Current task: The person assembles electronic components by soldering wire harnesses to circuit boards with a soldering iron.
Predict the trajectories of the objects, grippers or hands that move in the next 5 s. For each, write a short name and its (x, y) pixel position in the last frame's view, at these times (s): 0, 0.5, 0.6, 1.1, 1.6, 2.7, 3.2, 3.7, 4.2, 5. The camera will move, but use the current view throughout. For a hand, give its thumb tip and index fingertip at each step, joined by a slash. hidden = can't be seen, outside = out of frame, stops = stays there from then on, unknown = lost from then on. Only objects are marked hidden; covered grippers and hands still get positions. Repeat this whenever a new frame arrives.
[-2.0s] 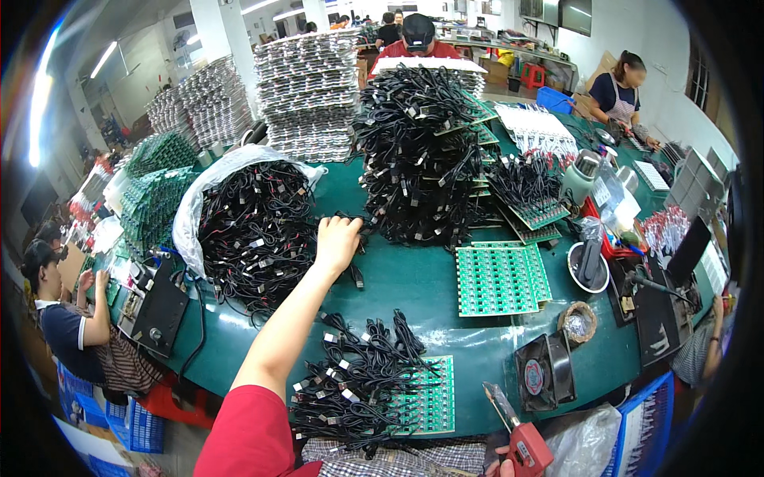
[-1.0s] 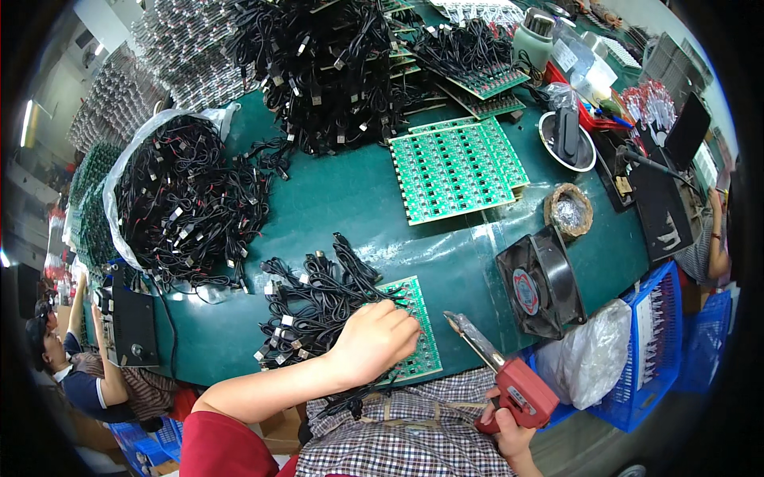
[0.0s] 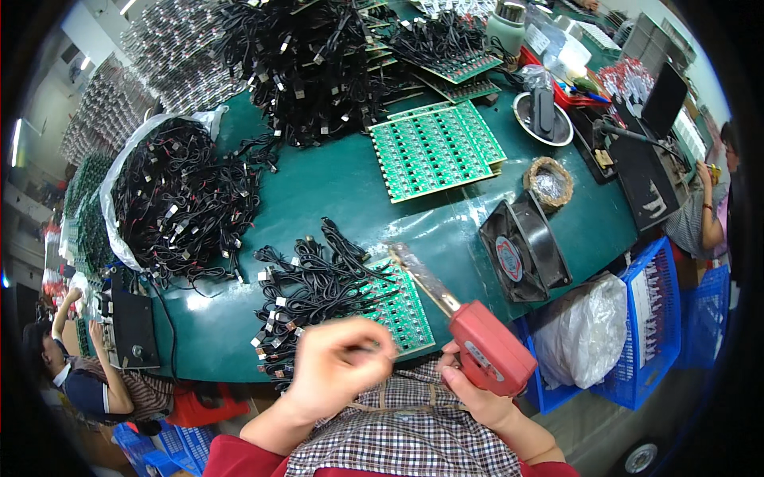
red soldering gun: (474, 327) (509, 346) (507, 347) (500, 352) (498, 352) (505, 355) (504, 357) (494, 361) (487, 360) (492, 367)
black bundled USB cable: (361, 351) (354, 277) (355, 279) (353, 289) (352, 289) (343, 284) hidden hidden hidden hidden
left hand: (383, 351)/(383, 346) (402, 303)/(397, 299) (400, 303)/(396, 299) (397, 306)/(395, 302) (398, 307)/(394, 303) (388, 313)/(396, 302) (393, 311)/(399, 300) (382, 324)/(400, 306) stops
right hand: (442, 374)/(451, 334) (490, 381)/(493, 357) (488, 383)/(491, 358) (485, 382)/(485, 367) (482, 383)/(486, 378) (489, 388)/(492, 364) (486, 391)/(489, 366) (479, 394)/(481, 372) (474, 390)/(477, 383) (476, 397)/(488, 371)

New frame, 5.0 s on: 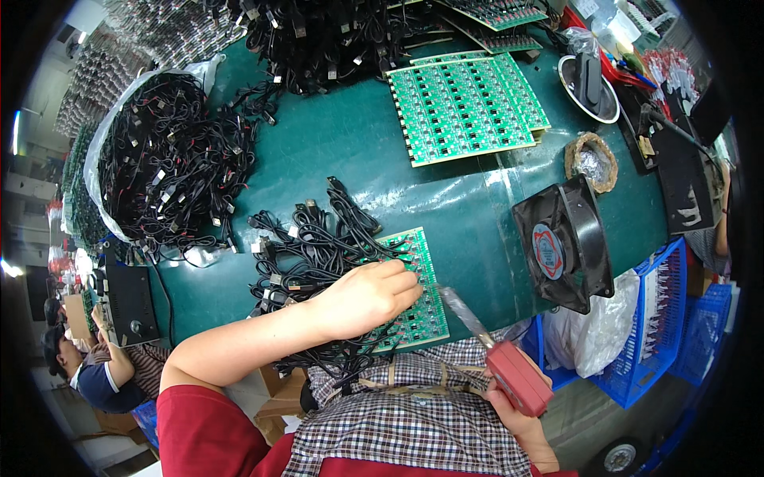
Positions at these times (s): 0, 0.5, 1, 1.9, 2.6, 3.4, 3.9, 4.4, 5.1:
red soldering gun: (505, 361) (655, 316) (665, 300) (673, 351) (520, 361) (503, 358) (515, 362) (515, 362) (507, 364)
left hand: (397, 307)/(418, 287) (392, 308)/(400, 296) (242, 194)/(216, 167) (270, 188)/(271, 173) (396, 314)/(415, 295) (397, 314)/(409, 296) (397, 314)/(405, 300) (400, 311)/(417, 295) (397, 315)/(415, 300)
right hand: (484, 392)/(500, 365) (618, 324)/(631, 294) (641, 317)/(668, 305) (649, 369)/(665, 350) (499, 396)/(504, 362) (487, 392)/(497, 363) (490, 401)/(504, 363) (498, 398)/(505, 361) (492, 397)/(494, 376)

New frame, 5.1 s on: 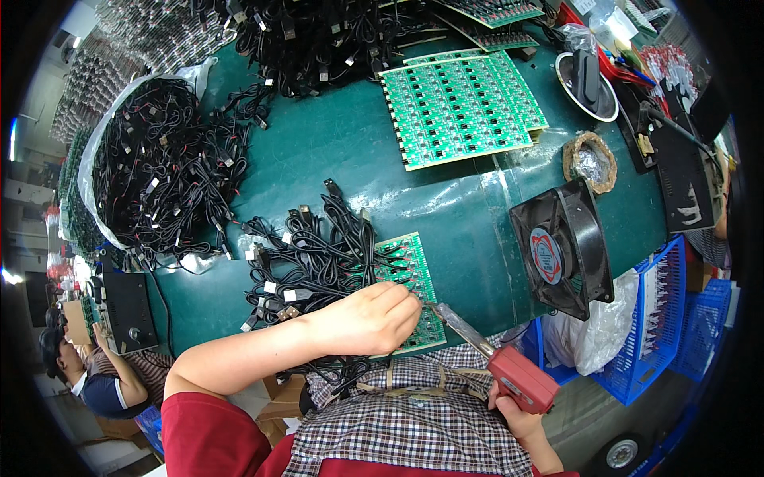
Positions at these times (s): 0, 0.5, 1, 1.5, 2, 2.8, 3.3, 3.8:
red soldering gun: (507, 366) (529, 365) (544, 348) (542, 345) (539, 361) (526, 367) (521, 367) (511, 370)
black bundled USB cable: (364, 247) (368, 247) (357, 233) (355, 228) hidden hidden hidden hidden
black bundled USB cable: hidden hidden hidden (224, 189) (349, 258) (347, 260) stops
left hand: (396, 320)/(414, 304) (399, 320)/(413, 304) (401, 323)/(418, 297) (225, 199)/(230, 188) (396, 312)/(418, 287) (395, 323)/(416, 303) (398, 325)/(419, 306) (397, 329)/(410, 312)
right hand: (493, 400)/(495, 378) (507, 401)/(514, 364) (524, 380)/(527, 356) (522, 380)/(517, 360) (517, 399)/(524, 366) (508, 405)/(513, 365) (502, 408)/(509, 366) (494, 407)/(500, 368)

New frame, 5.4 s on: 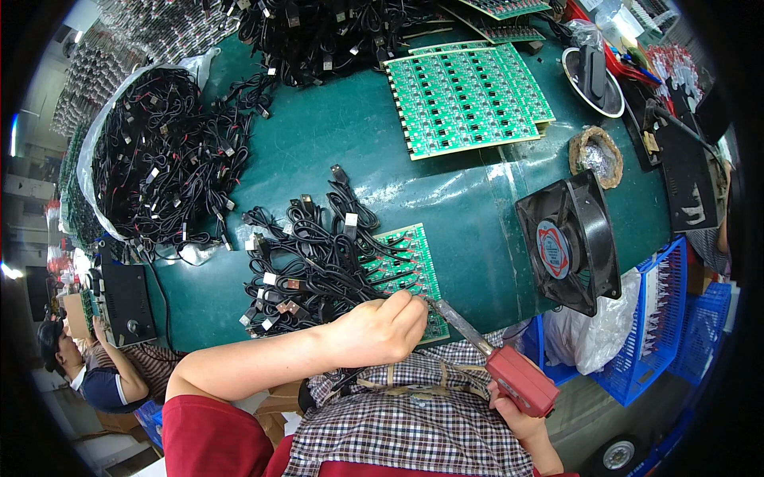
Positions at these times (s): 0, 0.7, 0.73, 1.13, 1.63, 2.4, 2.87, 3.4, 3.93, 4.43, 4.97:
red soldering gun: (506, 366) (518, 370) (518, 370) (518, 368) (512, 371) (515, 370) (512, 374) (515, 369) (509, 367) (525, 366) (664, 290)
right hand: (489, 402)/(499, 371) (493, 410)/(511, 369) (494, 411)/(511, 369) (497, 407)/(509, 364) (496, 407)/(503, 375) (497, 407)/(503, 374) (491, 410)/(507, 367) (498, 409)/(508, 365) (490, 404)/(507, 359) (502, 409)/(513, 367) (637, 302)/(642, 276)

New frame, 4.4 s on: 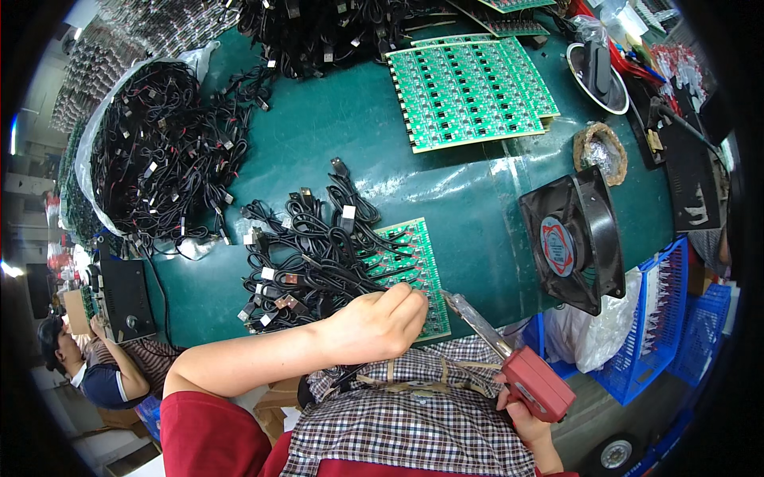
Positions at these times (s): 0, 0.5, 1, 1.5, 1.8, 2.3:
red soldering gun: (524, 367) (664, 295) (679, 301) (682, 319) (678, 326) (678, 337)
black bundled USB cable: (346, 252) (348, 257) (338, 275) stops
black bundled USB cable: hidden hidden hidden (205, 168) (168, 152) (200, 198)
left hand: (402, 319)/(421, 299) (397, 327)/(410, 307) (234, 203)/(229, 183) (215, 170)/(208, 167) (166, 148)/(163, 146) (172, 173)/(177, 160)
right hand: (500, 410)/(511, 367) (637, 306)/(643, 280) (661, 328)/(678, 310) (652, 349)/(662, 333) (652, 348)/(666, 332) (646, 354)/(668, 340)

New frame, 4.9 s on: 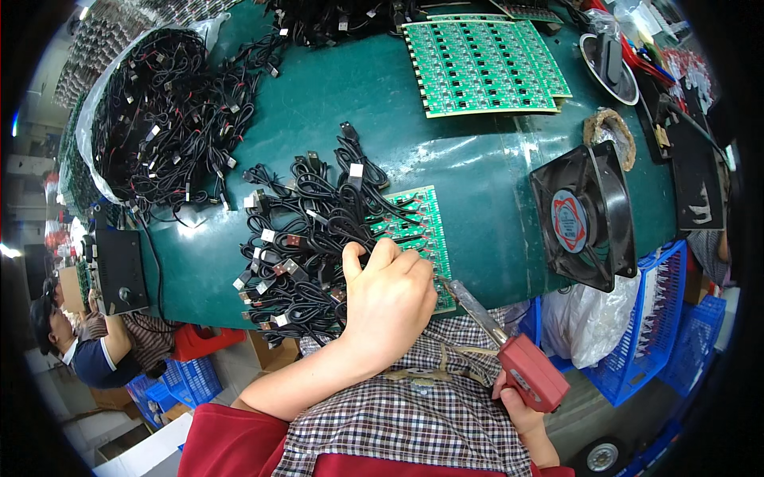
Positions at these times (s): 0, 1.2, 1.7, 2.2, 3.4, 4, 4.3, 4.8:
red soldering gun: (521, 355) (534, 365) (522, 364) (511, 366) (557, 334) (553, 355) (541, 363) (526, 366)
black bundled USB cable: hidden hidden hidden hidden (216, 132) (296, 230) (354, 291) (356, 299)
left hand: (425, 281)/(421, 283) (425, 289)/(425, 287) (428, 287)/(425, 286) (428, 286)/(424, 285) (228, 121)/(227, 119) (405, 298)/(421, 287) (416, 305)/(428, 290) (418, 312)/(431, 294)
right hand: (502, 389)/(504, 364) (512, 400)/(520, 359) (499, 401)/(504, 367) (488, 398)/(508, 358) (531, 369)/(531, 350) (525, 391)/(539, 356) (518, 403)/(524, 366) (502, 404)/(512, 363)

